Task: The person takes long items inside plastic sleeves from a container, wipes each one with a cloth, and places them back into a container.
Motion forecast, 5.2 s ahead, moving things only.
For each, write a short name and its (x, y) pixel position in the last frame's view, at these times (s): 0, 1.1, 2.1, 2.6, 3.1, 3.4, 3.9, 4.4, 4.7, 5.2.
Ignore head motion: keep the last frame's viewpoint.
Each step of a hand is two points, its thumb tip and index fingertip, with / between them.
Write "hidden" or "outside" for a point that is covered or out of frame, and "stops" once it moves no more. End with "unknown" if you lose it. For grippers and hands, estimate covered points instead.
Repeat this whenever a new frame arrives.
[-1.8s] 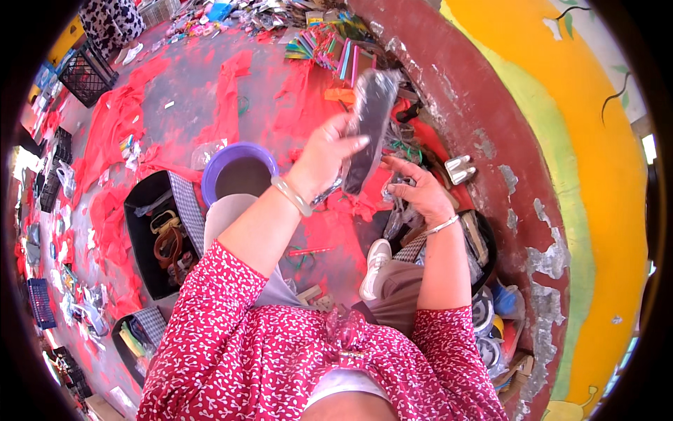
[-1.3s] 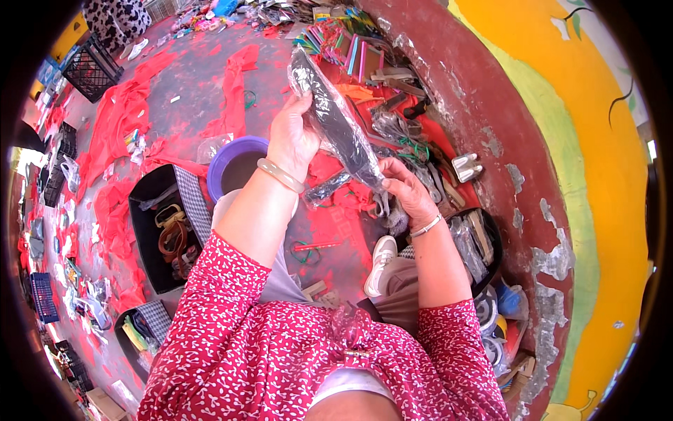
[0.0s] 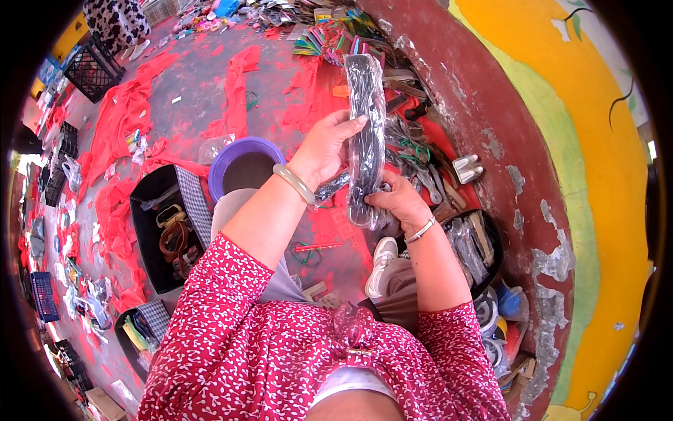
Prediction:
long black item in clear plastic sleeve: (366, 141) (387, 150) (381, 155) (385, 161) (384, 167) (391, 176) (393, 176) (398, 168) (396, 172) (386, 208)
gray cloth: (387, 216) (420, 164) (449, 179) (454, 180) (457, 173) (445, 179) (453, 187) (454, 169) (460, 184) (350, 175)
left hand: (366, 119)/(374, 119) (387, 165)/(395, 143) (383, 170)/(390, 156) (385, 176)/(395, 163) (383, 184)/(393, 172) (387, 192)/(399, 178) (387, 192)/(394, 182) (396, 192)/(405, 177) (392, 192)/(402, 175) (401, 190)/(408, 173)
right hand: (368, 199)/(359, 178) (436, 149)/(429, 134) (491, 154)/(484, 142) (492, 148)/(495, 128) (495, 151)/(492, 146) (482, 150)/(480, 150) (496, 157)/(490, 157) (497, 151)/(487, 150) (512, 150)/(502, 143) (382, 144)/(379, 128)

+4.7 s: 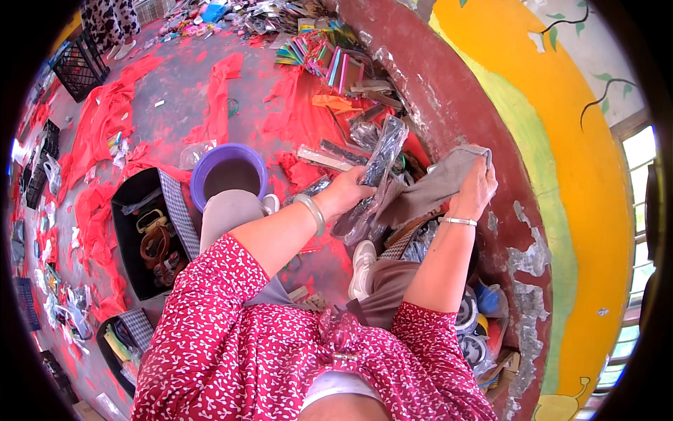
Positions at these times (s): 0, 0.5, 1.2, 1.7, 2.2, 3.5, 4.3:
long black item in clear plastic sleeve: (376, 175) (369, 206) (366, 164) (383, 166) (395, 172) (384, 203) (367, 147)
gray cloth: (436, 184) (341, 172) (388, 164) (373, 148) (388, 153) (429, 162) (439, 148)
left hand: (373, 192)/(382, 177) (383, 189)/(389, 174) (377, 174)/(385, 150) (380, 181)/(389, 158) (389, 181)/(396, 158) (373, 215)/(368, 214) (366, 172)/(366, 150)
right hand: (485, 152)/(475, 146) (370, 145)/(366, 131) (443, 150)/(444, 147) (381, 162)/(371, 155) (390, 154)/(394, 144) (460, 158)/(447, 148) (458, 144)/(442, 136)

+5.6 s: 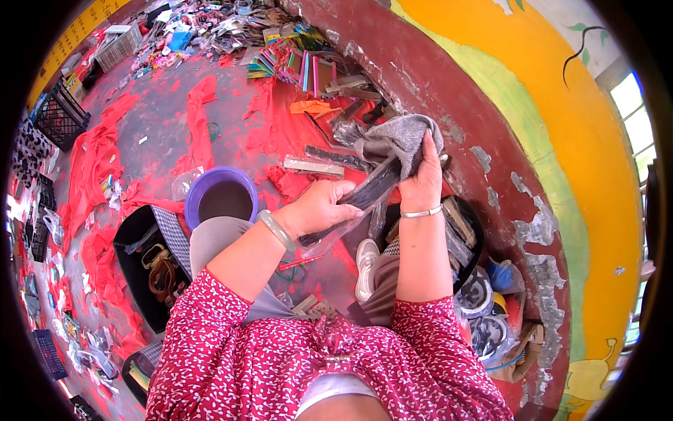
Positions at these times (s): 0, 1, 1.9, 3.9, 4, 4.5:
long black item in clear plastic sleeve: (363, 196) (362, 195) (332, 169) (272, 124) (276, 127) (270, 124)
gray cloth: (402, 141) (371, 151) (335, 164) (327, 183) (329, 184) (318, 185)
left hand: (359, 215)/(360, 209) (304, 138)/(314, 139) (333, 141)/(340, 136) (278, 112)/(299, 114) (280, 112)/(301, 113) (272, 114)/(285, 119)
right hand: (426, 132)/(419, 125) (376, 148)/(372, 133) (327, 163)/(325, 148) (328, 178)/(324, 167) (330, 175)/(326, 166) (327, 176)/(320, 170)

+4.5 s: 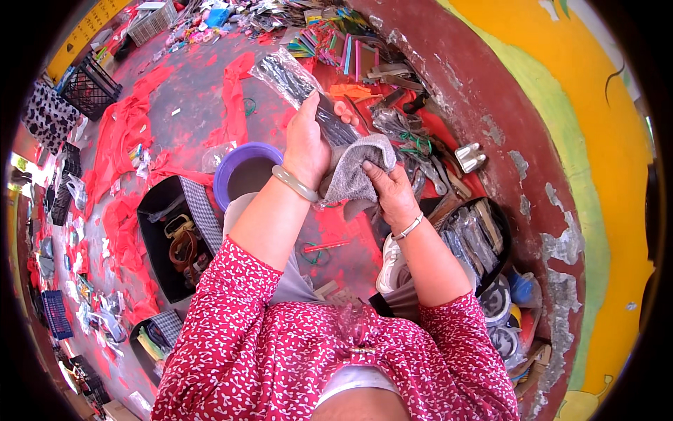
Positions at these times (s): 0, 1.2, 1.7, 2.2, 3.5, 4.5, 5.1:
long black item in clear plastic sleeve: (312, 102) (350, 122) (340, 94) (406, 136) (393, 170) (374, 208) (366, 176)
gray cloth: (357, 171) (392, 154) (427, 138) (426, 145) (429, 149) (385, 185) (490, 173)
left hand: (315, 93)/(329, 98) (355, 108)/(361, 100) (366, 126)/(368, 103) (392, 188)/(408, 167) (399, 184)/(410, 170) (376, 209)/(385, 197) (360, 187)/(378, 177)
right hand: (368, 163)/(360, 156) (393, 150)/(386, 135) (445, 131)/(423, 121) (403, 134)/(407, 126) (425, 137)/(432, 133) (389, 188)/(399, 183) (538, 162)/(519, 148)

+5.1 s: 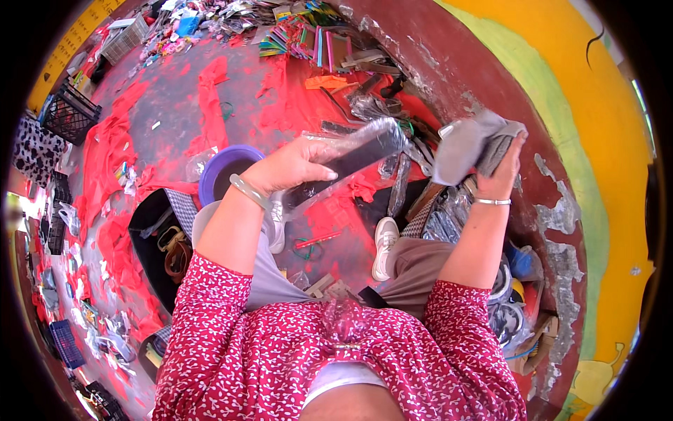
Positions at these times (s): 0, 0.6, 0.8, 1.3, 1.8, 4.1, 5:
long black item in clear plastic sleeve: (339, 165) (357, 176) (362, 170) (354, 158) (346, 157) (358, 151) (343, 117)
gray cloth: (471, 147) (394, 136) (410, 126) (399, 133) (397, 131) (392, 133) (355, 152)
left hand: (334, 177)/(352, 165) (368, 160)/(367, 167) (365, 154)/(367, 155) (358, 137)/(352, 127) (338, 112)/(342, 114) (371, 159)/(380, 145) (351, 115)/(364, 111)
right hand: (520, 131)/(499, 119) (388, 131)/(390, 121) (419, 113)/(417, 109) (389, 124)/(393, 110) (382, 127)/(392, 111) (419, 116)/(402, 104) (352, 137)/(348, 128)

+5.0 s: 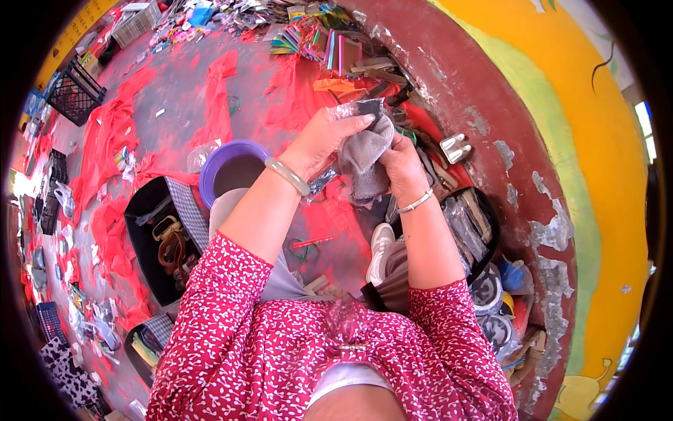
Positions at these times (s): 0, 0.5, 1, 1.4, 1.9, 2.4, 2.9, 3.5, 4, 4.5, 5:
long black item in clear plastic sleeve: (360, 121) (348, 127) (317, 130) (332, 110) (308, 104) (266, 93) (305, 95) (372, 133) (360, 159) (344, 173) (377, 171)
gray cloth: (367, 156) (358, 171) (362, 200) (375, 183) (367, 173) (405, 142) (366, 132) (398, 141) (409, 131) (377, 153) (401, 147)
left hand: (369, 119)/(380, 117) (344, 102)/(351, 100) (287, 80)/(293, 78) (300, 83)/(320, 81) (321, 98)/(332, 97) (257, 78)/(269, 66) (296, 85)/(314, 70) (371, 125)/(374, 109) (381, 138)/(383, 124) (380, 155)/(384, 147) (376, 180)/(391, 164)
right hand: (366, 141)/(362, 132) (348, 160)/(345, 157) (351, 200)/(347, 191) (371, 172)/(360, 159) (359, 163)/(352, 150) (430, 123)/(410, 118) (377, 114)/(375, 97) (392, 131)/(397, 107) (408, 117)/(407, 105) (376, 140)/(375, 115) (410, 118)/(408, 110)

